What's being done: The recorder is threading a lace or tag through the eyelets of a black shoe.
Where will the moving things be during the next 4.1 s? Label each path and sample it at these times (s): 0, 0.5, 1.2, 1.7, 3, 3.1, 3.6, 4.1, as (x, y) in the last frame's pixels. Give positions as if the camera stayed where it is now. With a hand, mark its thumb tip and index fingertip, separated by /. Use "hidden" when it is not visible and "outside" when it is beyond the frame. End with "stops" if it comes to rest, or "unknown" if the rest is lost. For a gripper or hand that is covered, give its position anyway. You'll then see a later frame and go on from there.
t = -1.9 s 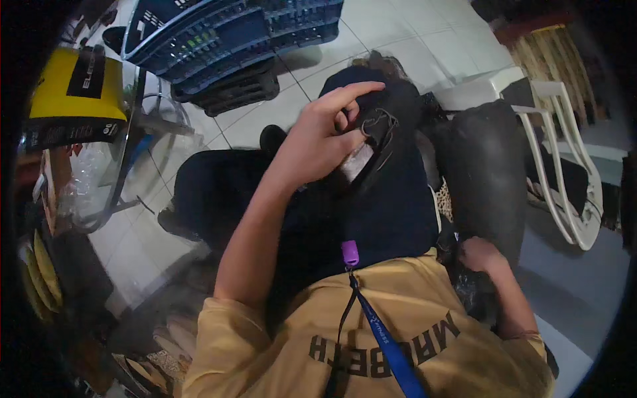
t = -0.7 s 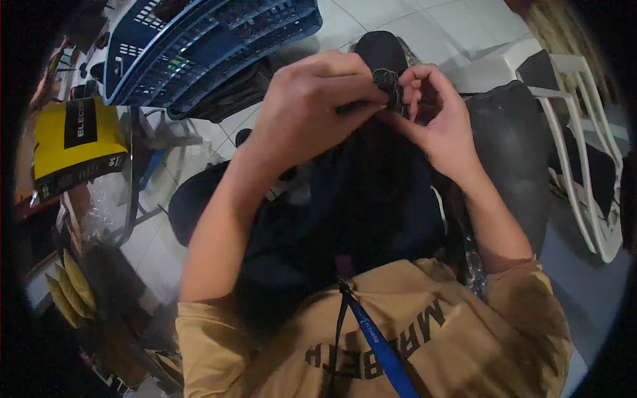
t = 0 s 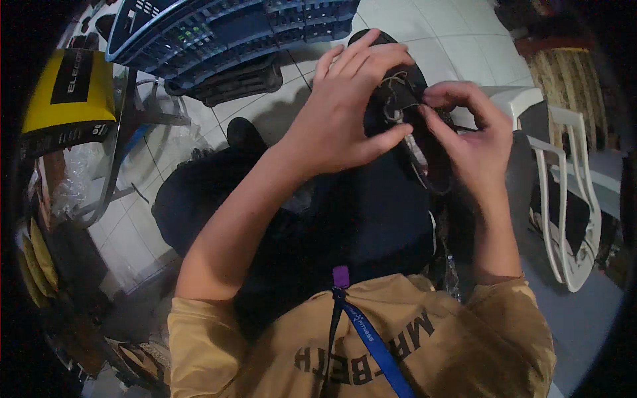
black shoe: (406, 111) (413, 110) (404, 104) (392, 97) (407, 106) (404, 107) (405, 110) (400, 114)
dark shoelace: (397, 84) (394, 72) (405, 101) (392, 92) (431, 110) (415, 133) (392, 135) (383, 136)
left hand: (404, 125)/(413, 72) (387, 77)/(393, 59) (390, 100)/(402, 70) (384, 104)/(388, 72) (386, 109)/(396, 79) (381, 109)/(393, 80) (381, 111)/(398, 86) (379, 115)/(396, 91)
right hand: (428, 108)/(431, 89) (435, 90)/(439, 50) (433, 117)/(417, 102) (398, 113)/(410, 110) (486, 131)/(486, 105) (475, 183)/(462, 157) (492, 153)/(496, 115) (419, 142)/(418, 121)

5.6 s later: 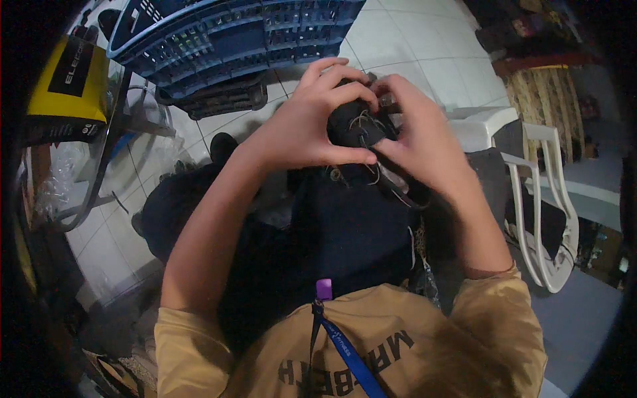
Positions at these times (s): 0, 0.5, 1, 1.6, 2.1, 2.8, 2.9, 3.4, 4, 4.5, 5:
black shoe: (375, 141) (381, 142) (387, 140) (382, 142) (381, 143) (385, 152) (387, 154) (390, 156) stops
dark shoelace: (362, 129) (378, 126) (400, 127) (399, 124) (391, 127) (391, 133) (392, 136) (394, 134) (384, 140) stops
left hand: (361, 154)/(370, 103) (370, 150)/(382, 103) (373, 146)/(395, 105) (365, 139)/(379, 98) (362, 136)/(376, 95) (374, 150)/(383, 102) (378, 155)/(385, 108) (382, 140)/(386, 120) (374, 141)/(378, 132) (374, 148)/(371, 134) (374, 147)/(376, 129)
right hand: (377, 130)/(380, 87) (400, 142)/(412, 136) (420, 136)/(413, 99) (404, 146)/(396, 85) (431, 140)/(406, 98) (440, 163)/(432, 141) (436, 162)/(429, 141) (407, 145)/(408, 132) (398, 151)/(399, 143) (398, 149)/(400, 129) (410, 151)/(406, 118)

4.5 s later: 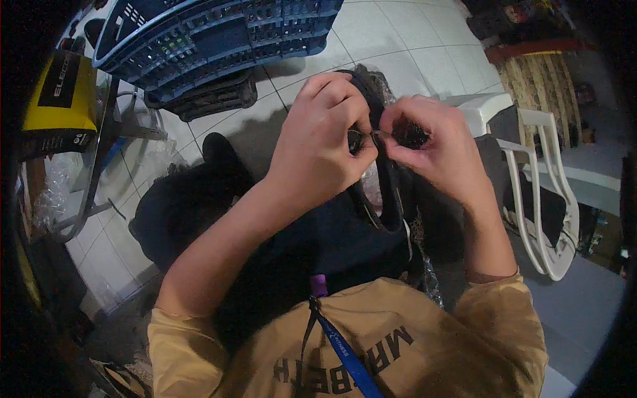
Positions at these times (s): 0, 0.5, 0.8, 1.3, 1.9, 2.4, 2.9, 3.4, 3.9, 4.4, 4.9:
black shoe: (377, 152) (378, 151) (379, 149) (382, 152) (377, 154) (374, 153) (378, 153) (365, 159) stops
dark shoelace: (373, 133) (377, 130) (380, 127) (382, 130) (381, 134) (373, 131) (351, 135) (354, 125) (353, 72) (382, 106) (376, 117)
left hand: (363, 139)/(358, 125) (362, 138)/(363, 119) (373, 147)/(379, 116) (364, 151)/(353, 126) (358, 140)/(359, 126) (352, 131)/(340, 135) (302, 137)/(309, 115) (341, 114)/(356, 100) (328, 64)/(338, 3) (361, 139)/(363, 122) (365, 136)/(366, 127)
right hand: (387, 139)/(388, 118) (400, 140)/(393, 106) (395, 137)/(399, 89) (400, 147)/(416, 102) (365, 158)/(412, 107) (363, 156)/(410, 105) (369, 161)/(415, 102) (347, 146)/(343, 119) (363, 116)/(348, 117) (389, 94)/(364, 90) (388, 140)/(388, 129)

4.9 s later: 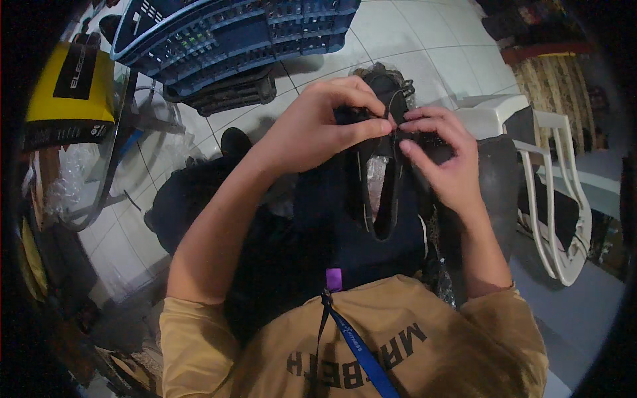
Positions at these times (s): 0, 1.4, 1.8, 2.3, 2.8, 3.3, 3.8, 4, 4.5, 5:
black shoe: (380, 153) (388, 149) stops
dark shoelace: (396, 113) (386, 101) (396, 116) (378, 107) (402, 104) (405, 106) (410, 107) stops
left hand: (386, 131)/(386, 123) (392, 128)/(389, 113) (385, 134)/(390, 118) (388, 128)/(389, 114) (391, 124)/(392, 112) (394, 118)/(391, 108) (393, 119)/(388, 103) (400, 132)/(401, 109) (391, 126)/(404, 107) (373, 122)/(396, 104)
right hand: (408, 137)/(408, 125) (441, 60)/(433, 44) (405, 138)/(408, 126) (396, 127)/(402, 113) (413, 109)/(410, 102) (416, 110)/(416, 102) (418, 115)/(419, 105) stops

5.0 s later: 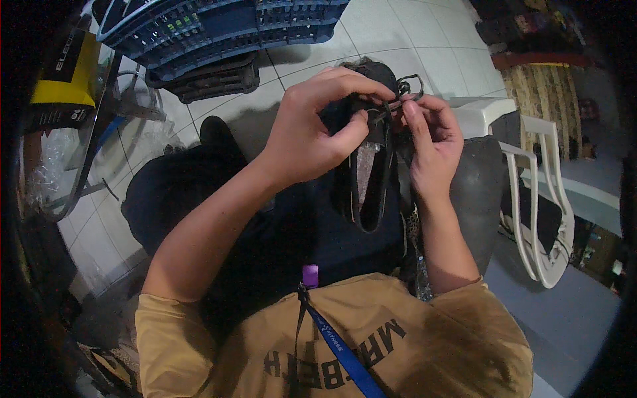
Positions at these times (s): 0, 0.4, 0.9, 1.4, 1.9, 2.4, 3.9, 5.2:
dark shoelace: (400, 98) (398, 97) (399, 103) (407, 110) (411, 104) (415, 110) (397, 131) (438, 106)
left hand: (356, 113)/(381, 96) (360, 111)/(378, 94) (377, 120)/(381, 96) (376, 118)/(382, 105) (378, 120)/(384, 105) (376, 118)/(381, 105) (384, 119)/(382, 105) (376, 124)/(379, 108)
right hand: (406, 107)/(406, 99) (405, 105)/(405, 97) (405, 114)/(408, 106) (397, 127)/(407, 109) (391, 131)/(403, 114) (410, 128)/(438, 121) (418, 119)/(410, 95) (496, 98)/(502, 93)

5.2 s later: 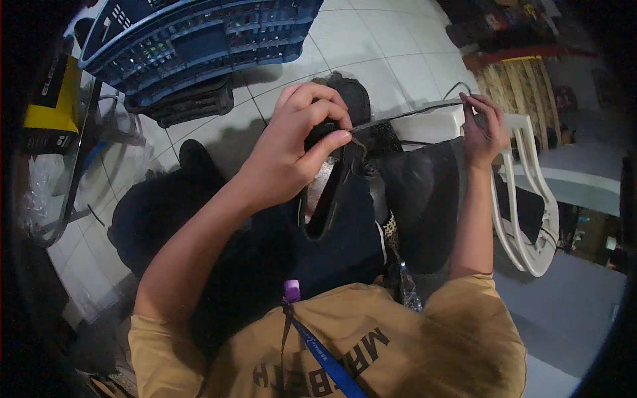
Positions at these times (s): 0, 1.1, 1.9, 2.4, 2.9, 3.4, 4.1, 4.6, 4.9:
dark shoelace: (403, 114) (411, 117) (365, 140) (365, 137) (366, 132) (368, 130) (362, 134) (359, 127) (359, 125)
left hand: (341, 139)/(342, 123) (338, 141)/(340, 128) (336, 149)/(343, 133) (341, 145)/(344, 128) (340, 138)/(339, 124) (340, 139)/(342, 122) (338, 130)/(339, 115) (341, 128)/(338, 115) (340, 116)/(337, 107)
right hand: (464, 100)/(468, 94) (483, 106)/(488, 101) (359, 112)/(360, 102) (356, 117)/(351, 106) (357, 124)/(353, 114) (361, 114)/(355, 101) (361, 121)/(352, 106) (349, 164)/(343, 143) (358, 172)/(357, 161)

